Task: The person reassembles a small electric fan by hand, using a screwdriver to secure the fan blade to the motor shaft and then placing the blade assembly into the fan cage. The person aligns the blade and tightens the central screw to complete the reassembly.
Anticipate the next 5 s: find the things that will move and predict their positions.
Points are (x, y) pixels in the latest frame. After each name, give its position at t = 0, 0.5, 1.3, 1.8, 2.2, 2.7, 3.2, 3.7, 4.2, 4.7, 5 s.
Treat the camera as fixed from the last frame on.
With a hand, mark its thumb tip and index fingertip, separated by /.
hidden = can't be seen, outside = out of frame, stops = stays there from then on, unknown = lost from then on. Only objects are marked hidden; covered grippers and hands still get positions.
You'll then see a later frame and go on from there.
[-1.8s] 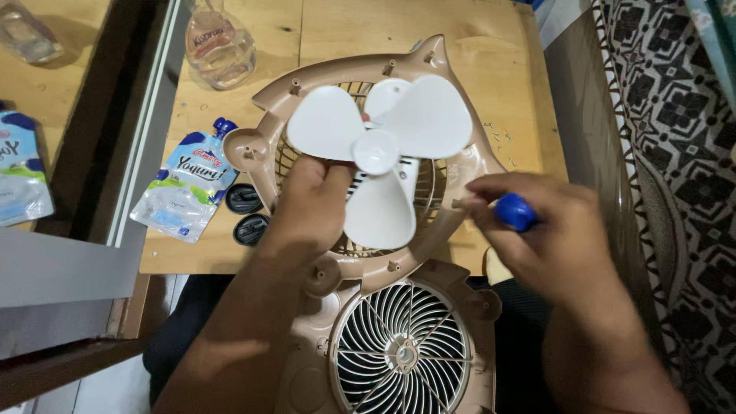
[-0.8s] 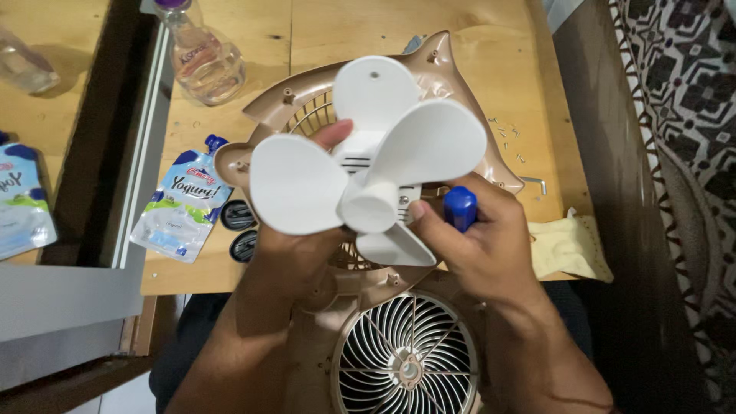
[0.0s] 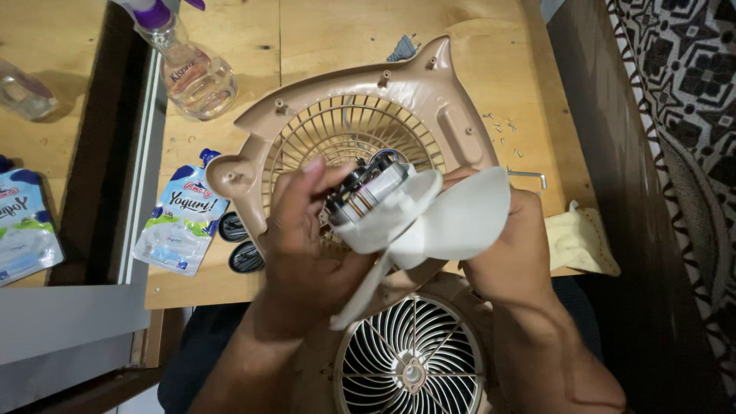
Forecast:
white fan blade and motor assembly: (397, 224) (412, 226) (411, 235) (413, 235) (408, 235) (411, 242) (416, 255) (416, 259) (414, 263) stops
blue-handled screwdriver: (488, 214) (484, 204) (479, 188) (474, 186) (470, 192) (471, 200) (468, 201) (469, 207) (469, 214) stops
tan fan housing with grille and wiring: (359, 170) (359, 170) (359, 170) (341, 166) stops
left hand: (388, 232)/(317, 155) (402, 240)/(374, 191) (413, 234)/(381, 194) (410, 230)/(383, 183) (408, 233)/(375, 198) (397, 235)/(387, 204) (394, 242)/(403, 214) (395, 260)/(425, 227) (400, 268)/(418, 241) (398, 259)/(414, 239) (398, 261)/(411, 236)
right hand: (434, 214)/(427, 200) (440, 208)/(435, 193) (429, 229)/(427, 204) (438, 216)/(428, 203) (420, 220)/(418, 212) (422, 219)/(422, 214) (429, 226)/(424, 222) (431, 238)/(431, 233) (432, 245)/(423, 236) (431, 245)/(422, 234) (426, 245)/(421, 238)

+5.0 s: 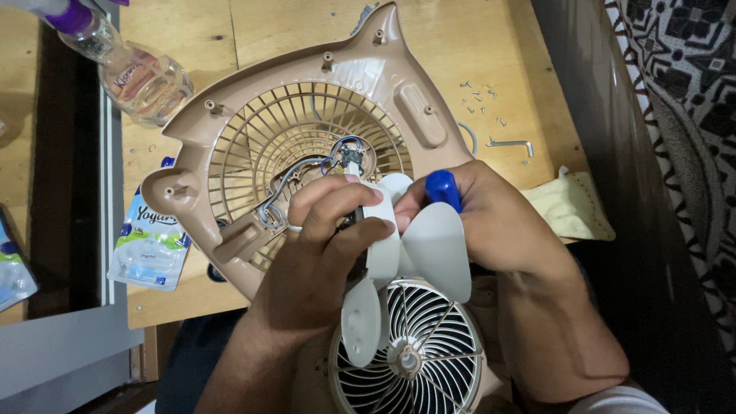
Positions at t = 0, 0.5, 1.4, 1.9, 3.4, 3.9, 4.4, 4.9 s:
blue-handled screwdriver: (443, 191) (439, 193) (436, 189) (444, 193) (440, 200) (441, 190) (433, 193) (434, 176)
left hand: (377, 249)/(383, 223) (382, 256)/(383, 226) (382, 262)/(393, 229) (386, 254)/(393, 229) (394, 245)/(388, 218) (389, 247)/(393, 216) stops
right hand: (406, 229)/(401, 222) (404, 227)/(398, 225) (407, 235)/(402, 224) (413, 226)/(405, 226) (402, 218)/(393, 216) (402, 215)/(397, 211) (404, 221)/(392, 206) (403, 219)/(399, 210)

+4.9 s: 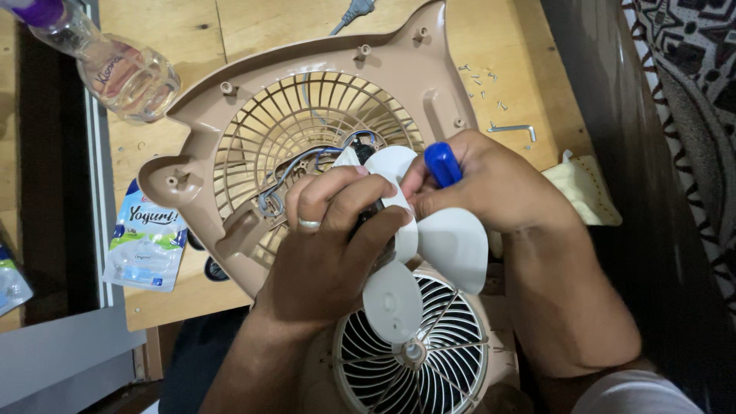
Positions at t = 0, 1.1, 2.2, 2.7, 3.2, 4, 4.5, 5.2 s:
white fan blade and motor assembly: (406, 232) (400, 238) (397, 236) (370, 231) (333, 228) (331, 228) (319, 221) (316, 223)
blue-handled screwdriver: (443, 166) (450, 169) (454, 183) (585, 174) (543, 225) (521, 205) (501, 198) (474, 209)
left hand: (400, 242)/(401, 214) (395, 235)/(398, 215) (386, 240)/(389, 213) (396, 241)/(356, 195) (374, 231)/(317, 167) (373, 230)/(323, 171) (373, 231)/(299, 166) (366, 228)/(293, 176)
right hand: (411, 211)/(407, 201) (412, 211)/(405, 200) (420, 221)/(406, 210) (530, 144)/(525, 140) (512, 239)/(556, 205) (502, 207)/(563, 161) (531, 224)/(543, 165) (497, 230)/(488, 194)

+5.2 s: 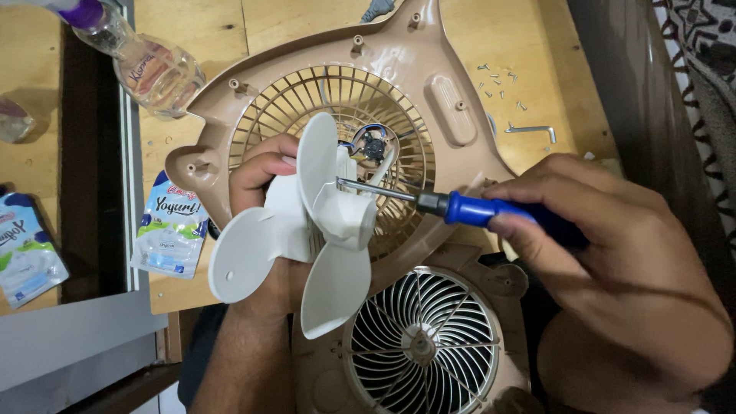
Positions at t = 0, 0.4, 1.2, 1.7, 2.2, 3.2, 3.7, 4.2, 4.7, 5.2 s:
white fan blade and motor assembly: (316, 221) (319, 218) (361, 225) (384, 231) (400, 235) (412, 240) stops
blue-handled screwdriver: (477, 212) (470, 209) (463, 143) (445, 147) (447, 145) (450, 145) (442, 148) stops
left hand: (367, 228)/(294, 174) (371, 230)/(295, 174) (389, 255)/(351, 184) (409, 258)/(375, 195) (397, 245)/(390, 200) (403, 249)/(404, 206) (401, 254)/(402, 208) stops
right hand: (501, 234)/(493, 197) (485, 241)/(476, 196) (409, 191)/(421, 172) (409, 202)/(415, 174) (411, 198)/(421, 172) (415, 208)/(417, 167) (419, 213)/(409, 166) (416, 211)/(402, 161) (415, 211)/(400, 158) (413, 215)/(400, 159)

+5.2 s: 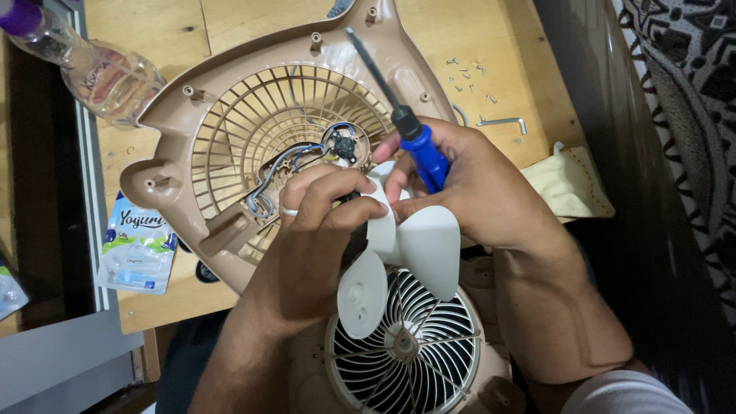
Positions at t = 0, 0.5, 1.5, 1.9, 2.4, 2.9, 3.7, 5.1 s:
white fan blade and motor assembly: (389, 236) (386, 237) (378, 240) (364, 227) (317, 207) (256, 194) (298, 171) (307, 174)
blue-handled screwdriver: (415, 138) (409, 142) (399, 164) (537, 92) (518, 98) (556, 72) (380, 161) (406, 144)
tan fan housing with grille and wiring: (294, 145) (294, 145) (294, 145) (294, 145) (294, 145) (294, 145) (309, 141) (292, 151)
left hand: (380, 254)/(378, 205) (377, 259)/(377, 208) (387, 266)/(374, 216) (370, 259)/(351, 203) (336, 218)/(292, 171) (260, 183)/(222, 131) (327, 230)/(321, 183) (330, 233)/(321, 164)
right hand: (390, 212)/(375, 156) (394, 218)/(375, 164) (384, 209)/(373, 177) (503, 135)/(505, 125) (511, 139)/(520, 136) (492, 105)/(498, 87) (344, 228)/(349, 117) (365, 192)/(357, 122)

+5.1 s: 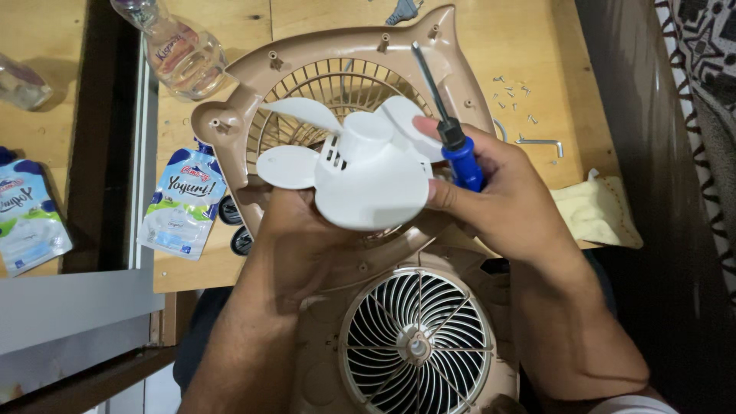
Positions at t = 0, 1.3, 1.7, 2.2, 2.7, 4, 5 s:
white fan blade and motor assembly: (359, 163) (367, 150) (368, 152) (341, 162) (353, 166) (384, 197) (389, 183)
blue-handled screwdriver: (457, 146) (479, 145) (483, 144) (423, 166) (458, 143) (456, 125) (433, 146)
tan fan housing with grille and wiring: (347, 140) (354, 150) stops
left hand: (376, 221)/(373, 155) (339, 166)/(365, 164) (353, 187)/(356, 155) (349, 189)/(350, 152) (329, 183)/(350, 150) (355, 266)/(349, 190) (401, 240)/(383, 162)
right hand: (411, 187)/(410, 120) (431, 147)/(440, 141) (432, 153)/(443, 121) (394, 203)/(402, 115) (408, 170)/(429, 103) (427, 144)/(406, 150) (406, 225)/(442, 89)

